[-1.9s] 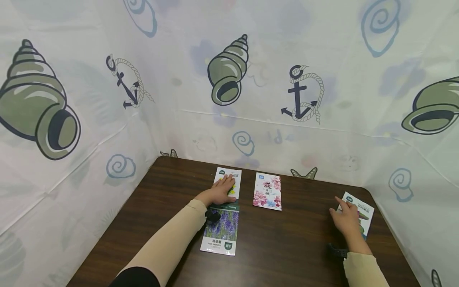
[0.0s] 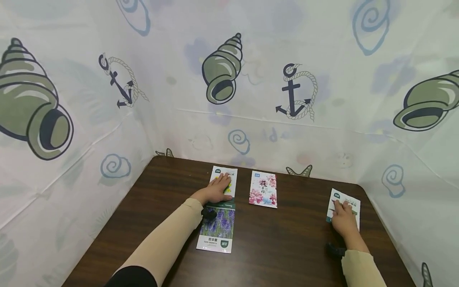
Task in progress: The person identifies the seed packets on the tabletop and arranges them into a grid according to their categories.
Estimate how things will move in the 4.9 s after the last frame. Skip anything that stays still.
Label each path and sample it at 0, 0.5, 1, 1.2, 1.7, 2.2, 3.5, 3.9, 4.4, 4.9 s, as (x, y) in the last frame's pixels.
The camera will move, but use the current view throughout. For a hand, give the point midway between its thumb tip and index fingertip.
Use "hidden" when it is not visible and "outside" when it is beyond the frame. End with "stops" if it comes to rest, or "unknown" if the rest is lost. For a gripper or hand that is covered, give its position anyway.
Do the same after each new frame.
white seed packet with a magenta flower picture: (344, 210) (338, 212) (331, 214) (327, 215) (321, 219) (313, 222) (292, 237) (282, 240) (269, 238) (267, 237)
right hand: (330, 205) (324, 207) (316, 210) (312, 212) (305, 215) (297, 219) (279, 233) (270, 239) (258, 241) (256, 245)

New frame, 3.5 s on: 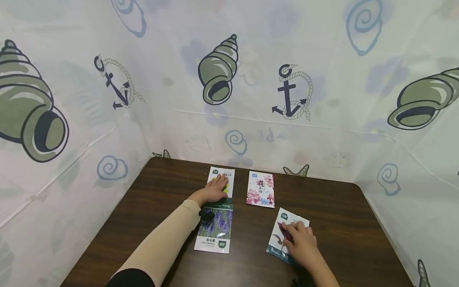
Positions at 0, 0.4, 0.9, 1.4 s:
white seed packet with a magenta flower picture: (288, 236) (279, 239) (265, 238) (264, 237)
right hand: (276, 233) (267, 239) (255, 241) (254, 245)

